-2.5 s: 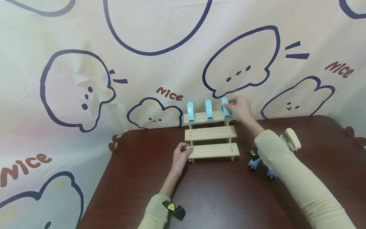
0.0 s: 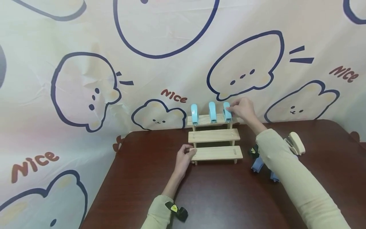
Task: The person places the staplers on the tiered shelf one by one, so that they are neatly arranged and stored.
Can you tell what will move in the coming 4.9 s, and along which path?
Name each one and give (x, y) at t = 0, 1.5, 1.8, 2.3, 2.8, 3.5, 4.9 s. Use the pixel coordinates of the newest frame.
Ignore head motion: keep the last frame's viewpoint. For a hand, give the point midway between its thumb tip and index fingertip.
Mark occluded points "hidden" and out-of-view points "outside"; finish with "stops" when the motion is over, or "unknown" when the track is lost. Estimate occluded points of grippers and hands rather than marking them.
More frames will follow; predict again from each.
periwinkle blue stapler: (258, 165) (258, 165) (258, 165) (258, 165) (258, 165) (258, 165) (263, 158)
right hand: (225, 108) (251, 124) (252, 129) (252, 135) (250, 140) (248, 147) (255, 149)

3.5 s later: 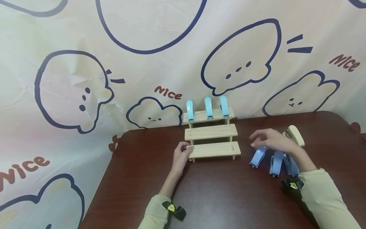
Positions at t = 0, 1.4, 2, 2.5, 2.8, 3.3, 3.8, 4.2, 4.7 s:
periwinkle blue stapler: (258, 157) (260, 154) (260, 154) (259, 154) (256, 151) (254, 149) stops
right hand: (246, 142) (253, 145) (254, 145) (252, 144) (251, 139) (247, 142) stops

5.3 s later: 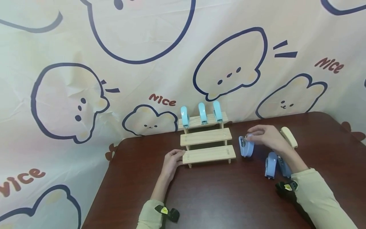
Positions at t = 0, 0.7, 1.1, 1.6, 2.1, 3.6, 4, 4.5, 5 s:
periwinkle blue stapler: (247, 146) (247, 139) (240, 131) (229, 132) (223, 133) (219, 132) stops
periwinkle blue stapler: (271, 165) (271, 165) (271, 165) (271, 165) (271, 165) (271, 165) (271, 165) (271, 165) (263, 162)
right hand: (243, 134) (247, 126) (241, 119) (228, 120) (219, 122) (244, 123) (261, 137) (259, 148) (258, 154)

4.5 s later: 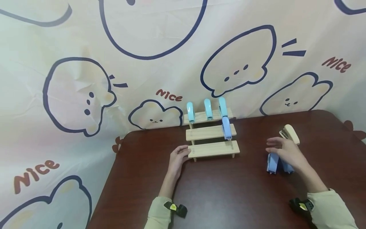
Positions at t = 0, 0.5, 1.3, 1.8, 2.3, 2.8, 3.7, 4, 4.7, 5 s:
periwinkle blue stapler: (273, 162) (272, 160) (272, 160) (268, 154) (262, 143) (245, 129) (218, 125) (216, 127) (213, 129) (213, 129)
right hand: (263, 144) (261, 149) (262, 153) (263, 146) (258, 134) (241, 118) (214, 117) (210, 119) (207, 121) (208, 122)

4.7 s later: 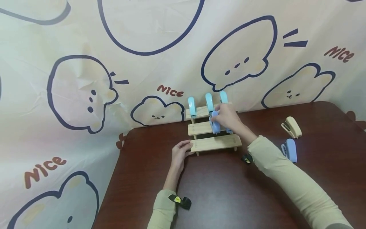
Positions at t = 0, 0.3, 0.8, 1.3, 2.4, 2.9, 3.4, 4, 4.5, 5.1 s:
right hand: (209, 115) (210, 116) (209, 118) (214, 111) (280, 123) (283, 131) (283, 138) (283, 141) stops

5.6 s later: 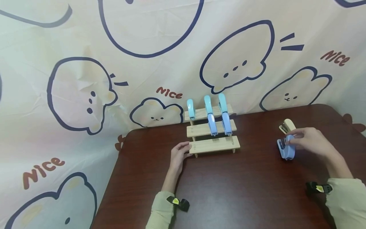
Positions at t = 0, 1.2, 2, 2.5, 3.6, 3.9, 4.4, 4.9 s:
periwinkle blue stapler: (287, 148) (268, 118) (249, 111) (239, 112) (216, 116) (210, 119) (202, 125) (199, 128)
right hand: (283, 138) (265, 107) (247, 100) (236, 102) (212, 108) (206, 111) (196, 118) (193, 121)

